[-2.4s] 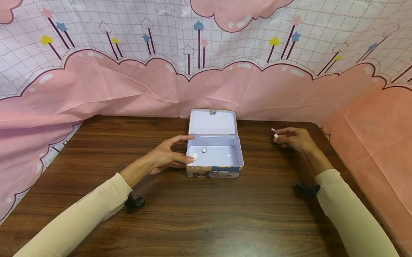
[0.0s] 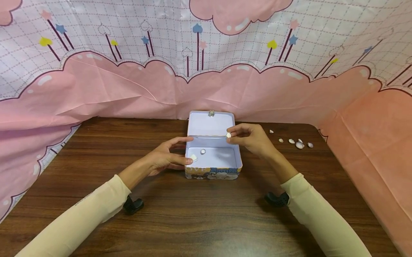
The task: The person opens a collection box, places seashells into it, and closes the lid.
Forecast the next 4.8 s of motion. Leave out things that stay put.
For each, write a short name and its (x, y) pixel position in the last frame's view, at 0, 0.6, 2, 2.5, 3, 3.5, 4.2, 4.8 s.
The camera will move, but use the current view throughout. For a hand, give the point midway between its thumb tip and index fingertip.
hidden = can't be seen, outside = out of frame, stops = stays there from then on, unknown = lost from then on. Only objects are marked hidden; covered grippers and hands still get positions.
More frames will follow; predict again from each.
small white seashell: (229, 135) (220, 141) (199, 160) stops
right hand: (230, 136) (221, 138) (252, 135) (268, 134) (280, 132) (286, 134) (303, 139) (300, 145)

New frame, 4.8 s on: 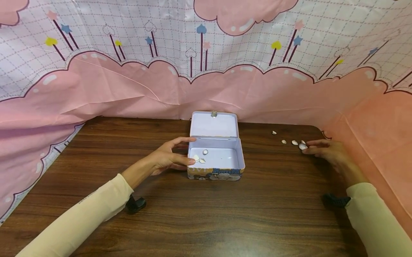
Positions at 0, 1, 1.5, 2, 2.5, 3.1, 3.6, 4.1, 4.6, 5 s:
large white seashell: (303, 146) (303, 144) (292, 141) (276, 139) (259, 137) (243, 133) (233, 134) (223, 135) (214, 146) (211, 159)
right hand: (304, 146) (303, 145) (293, 142) (277, 141) (261, 138) (245, 136) (235, 136) (226, 138) (219, 141) (223, 141)

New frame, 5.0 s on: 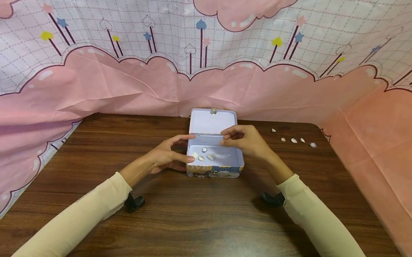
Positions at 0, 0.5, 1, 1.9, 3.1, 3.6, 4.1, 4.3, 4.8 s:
right hand: (223, 139) (236, 138) (251, 139) (290, 137) (315, 142) (315, 145) (311, 145) stops

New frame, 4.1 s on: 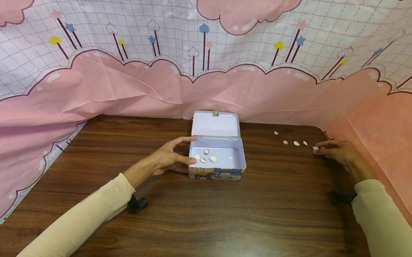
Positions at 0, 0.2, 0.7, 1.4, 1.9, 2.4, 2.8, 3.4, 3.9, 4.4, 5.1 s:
round purplish seashell: (315, 148) (315, 148) (315, 146) (307, 141) (297, 138) (284, 138) (272, 138) (253, 136) (241, 134) (230, 134) (235, 151)
right hand: (314, 147) (313, 148) (313, 147) (308, 140) (297, 138) (284, 137) (272, 138) (254, 137) (242, 135) (231, 136) (223, 138)

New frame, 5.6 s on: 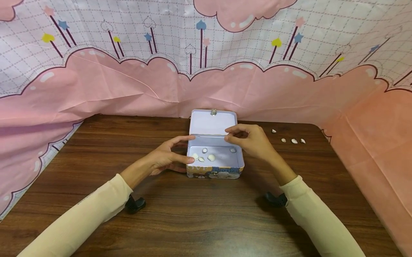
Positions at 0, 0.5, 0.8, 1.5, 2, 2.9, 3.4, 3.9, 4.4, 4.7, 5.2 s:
small pointed white-brown seashell: (303, 141) (303, 141) (303, 141) (303, 141) (303, 141) (303, 141) (302, 140) (302, 140) (302, 138) (300, 137) (291, 137)
right hand: (228, 135) (239, 134) (246, 134) (271, 133) (288, 131) (303, 137) (303, 139) (301, 140) (300, 138) (299, 137) (291, 136)

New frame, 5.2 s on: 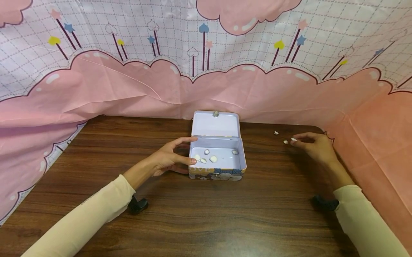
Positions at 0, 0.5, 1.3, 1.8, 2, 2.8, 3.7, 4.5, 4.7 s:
small pointed white-brown seashell: (294, 139) (283, 139) (256, 140) (245, 140) (241, 139) (223, 140) (226, 150) stops
right hand: (293, 138) (281, 138) (255, 141) (245, 141) (241, 140) (224, 142) (221, 143) (238, 138) (244, 139)

